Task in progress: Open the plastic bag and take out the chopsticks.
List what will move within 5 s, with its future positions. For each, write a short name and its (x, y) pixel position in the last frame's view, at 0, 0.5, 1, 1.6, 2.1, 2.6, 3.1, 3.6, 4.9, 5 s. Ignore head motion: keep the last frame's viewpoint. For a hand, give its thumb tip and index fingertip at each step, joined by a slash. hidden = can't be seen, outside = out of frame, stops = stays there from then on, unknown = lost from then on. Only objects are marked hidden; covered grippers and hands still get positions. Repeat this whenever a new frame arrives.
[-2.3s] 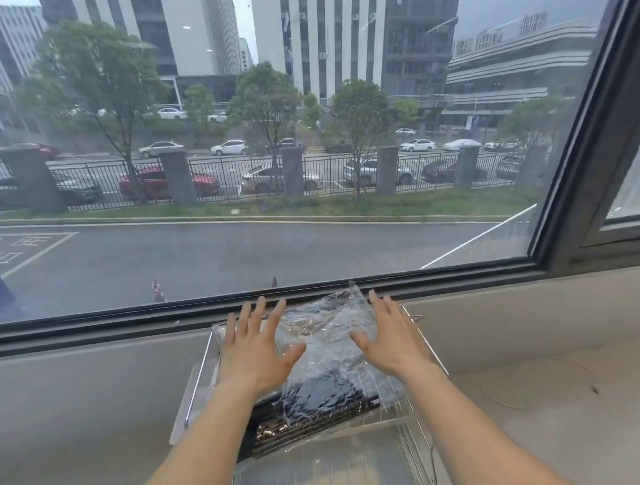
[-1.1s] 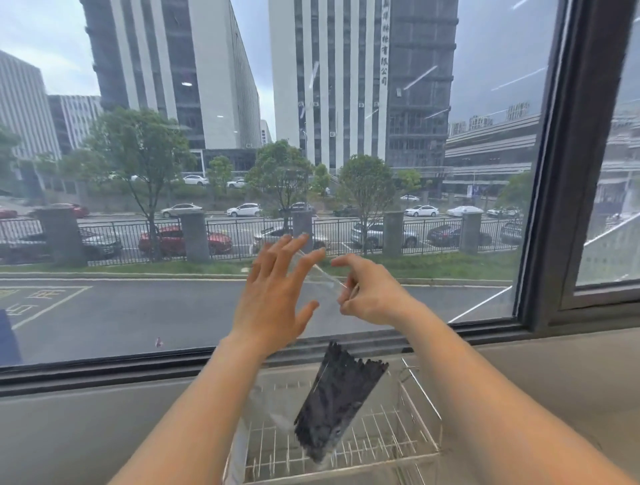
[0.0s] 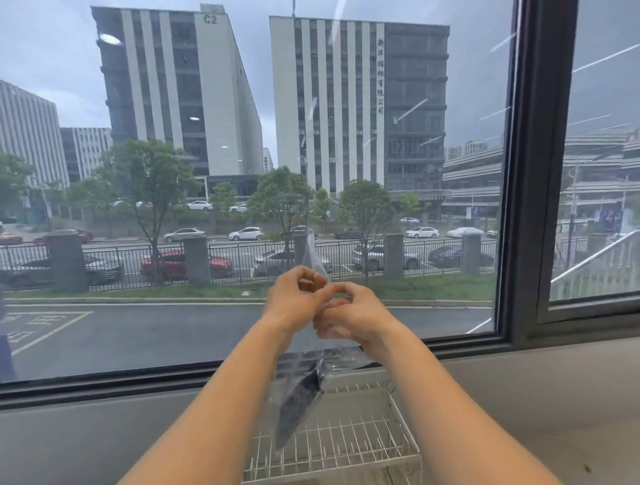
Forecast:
clear plastic bag: (310, 355) (319, 338) (293, 368) (293, 367) (300, 357) (306, 356) (308, 354) (303, 357) (319, 399) (313, 410)
bundle of black chopsticks: (299, 403) (334, 395) (287, 430) (308, 415) (300, 410) (311, 410) (323, 408) (314, 416) (351, 456) (351, 458)
left hand: (334, 283)/(323, 284) (296, 287)/(292, 281) (242, 315)/(241, 314) (230, 352)/(235, 340) (211, 343)/(228, 325) (233, 339)/(235, 341) (235, 325)/(231, 339) (280, 324)/(278, 303) (247, 378)/(251, 370) (238, 396)/(241, 387)
right hand: (313, 324)/(318, 294) (349, 303)/(364, 282) (334, 322)/(332, 320) (330, 305)/(329, 304) (341, 301)/(338, 299) (348, 300)/(345, 299) (350, 301)/(347, 299) (339, 296)/(337, 295) (361, 436)/(357, 414) (358, 438)/(351, 415)

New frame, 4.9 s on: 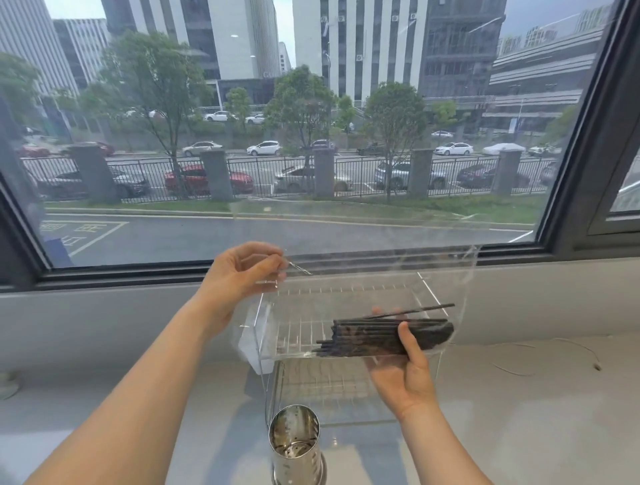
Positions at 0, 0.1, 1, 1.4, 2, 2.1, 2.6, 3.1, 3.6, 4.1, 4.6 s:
clear plastic bag: (355, 285) (349, 295) (342, 317) (318, 333) (282, 354) (280, 356) (280, 352) (279, 351) (276, 338) (285, 313) (322, 278)
bundle of black chopsticks: (388, 336) (387, 338) (400, 344) (372, 348) (341, 354) (340, 355) (319, 397) (297, 416) (291, 426) stops
left hand: (280, 261)/(283, 255) (272, 278)/(274, 271) (265, 268)/(245, 234) (279, 323)/(274, 298) (245, 349)/(241, 331) (245, 345)/(242, 333) (247, 340)/(244, 331) (248, 335)/(244, 329) (239, 326)/(231, 320) (234, 358)/(232, 338) (226, 330)/(219, 315)
right hand: (393, 323)/(388, 305) (390, 324)/(382, 306) (389, 326)/(390, 322) (348, 338)/(356, 329) (313, 350)/(323, 343) (311, 350)/(321, 342) (314, 349)/(325, 335) (311, 348)/(323, 334) (299, 326)/(315, 313) (315, 298)/(328, 289) (365, 267)/(374, 263)

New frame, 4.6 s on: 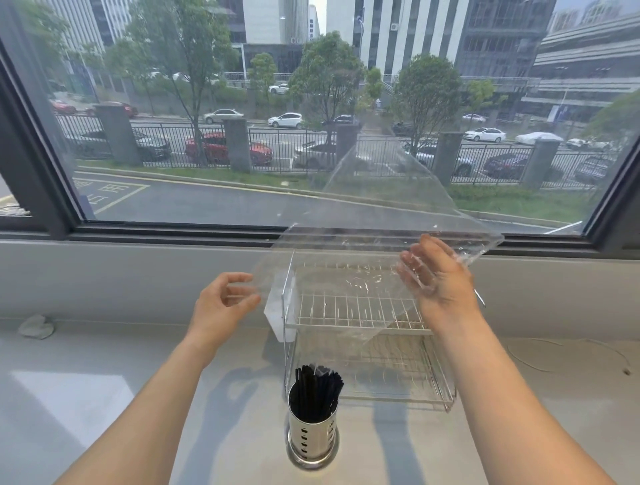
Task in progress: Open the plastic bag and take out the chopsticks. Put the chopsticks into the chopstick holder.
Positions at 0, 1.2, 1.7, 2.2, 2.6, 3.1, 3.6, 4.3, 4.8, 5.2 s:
clear plastic bag: (370, 250) hidden (458, 447) stops
single black chopstick: hidden hidden hidden hidden (307, 332) (319, 304) (345, 311) (316, 334) hidden hidden
single black chopstick: hidden hidden hidden hidden (332, 360) (343, 308) (339, 295) (308, 341) hidden hidden
left hand: (260, 295)/(253, 279) (290, 360)/(296, 353) (313, 362)/(320, 355) (314, 358)/(315, 357) (288, 297)/(290, 293) (285, 344)/(284, 346) (319, 356)/(328, 356) (312, 309)/(324, 297) (322, 359)/(327, 350) (293, 342)/(303, 329)

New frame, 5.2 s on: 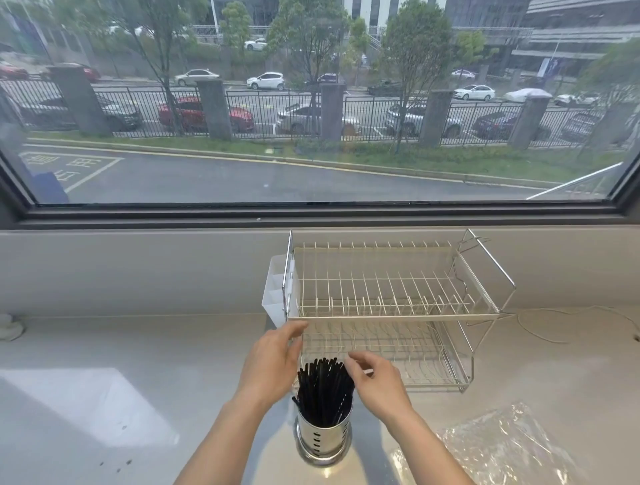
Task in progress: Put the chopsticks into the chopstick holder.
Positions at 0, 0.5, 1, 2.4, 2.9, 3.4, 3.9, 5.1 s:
single black chopstick: hidden hidden (324, 316) (328, 340) (347, 358) hidden hidden hidden
left hand: (298, 339)/(308, 323) (334, 359)/(342, 355) (279, 290)/(283, 286) (277, 318)/(272, 319) (302, 380)/(301, 369) (306, 366)/(304, 358) (330, 360)/(336, 356) (257, 298)/(256, 301)
right hand: (346, 361)/(345, 356) (346, 379)/(339, 370) (363, 347)/(357, 343) (350, 356)/(347, 356) (365, 325)/(376, 311) (338, 389)/(336, 380) (354, 390)/(352, 386) (416, 329)/(424, 331)

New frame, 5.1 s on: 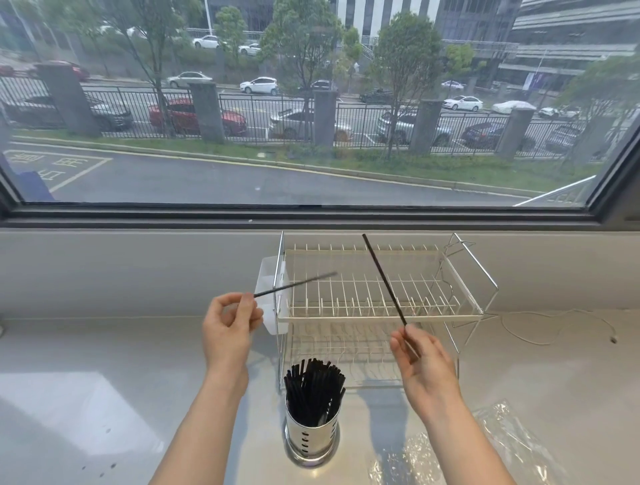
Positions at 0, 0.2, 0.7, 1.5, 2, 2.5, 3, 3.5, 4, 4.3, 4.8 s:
single black chopstick: (294, 285) (268, 279) (284, 336) hidden hidden hidden hidden hidden hidden hidden hidden
single black chopstick: (385, 281) (355, 302) (370, 322) hidden hidden hidden hidden hidden hidden hidden hidden
single black chopstick: hidden hidden hidden hidden hidden (337, 347) (341, 352) (334, 367) hidden hidden hidden
single black chopstick: hidden hidden hidden hidden hidden hidden hidden hidden hidden (317, 370) (323, 326)
left hand: (248, 297)/(247, 300) (257, 333)/(255, 337) (308, 370)/(308, 367) (297, 369)/(296, 345) (310, 369)/(317, 362) (296, 350)/(301, 351) (314, 360)/(319, 341) (305, 358)/(315, 350) (318, 365)/(330, 364) (315, 352)/(324, 344) (285, 313)/(281, 313)
right hand: (404, 329)/(411, 330) (377, 352)/(373, 334) (339, 356)/(344, 353) (340, 367)/(337, 350) (326, 368)/(320, 368) (361, 314)/(354, 317) (365, 322)/(360, 318) (347, 347)/(342, 345) (339, 370)/(327, 361) (340, 371)/(331, 365) (357, 324)/(353, 322)

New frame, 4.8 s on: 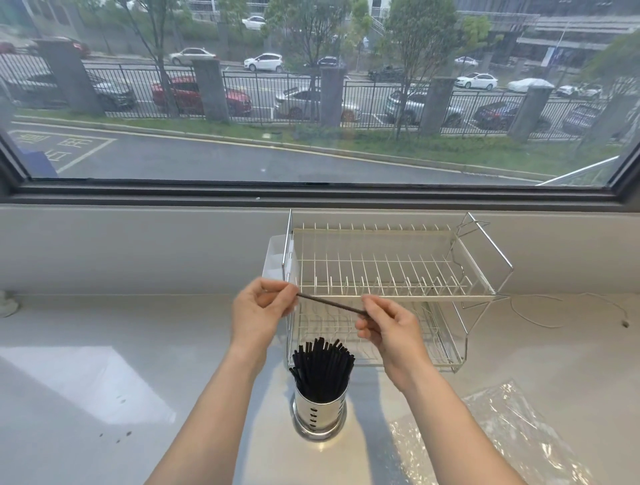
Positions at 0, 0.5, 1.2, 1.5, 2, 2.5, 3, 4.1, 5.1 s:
single black chopstick: hidden hidden hidden hidden hidden hidden (349, 343) (348, 321) hidden
left hand: (295, 290)/(290, 290) (285, 340)/(300, 336) (313, 371)/(319, 340) (316, 373)/(323, 351) (308, 351)/(325, 338) (309, 349)/(317, 347) (351, 330)/(351, 309) (296, 348)/(298, 355) (313, 347)/(317, 331)
right hand: (367, 302)/(362, 300) (336, 324)/(333, 316) (329, 387)/(327, 354) (338, 400)/(329, 373) (358, 385)/(353, 349) (355, 372)/(350, 346) (365, 317)/(362, 286) (387, 301)/(393, 283) (334, 367)/(328, 349)

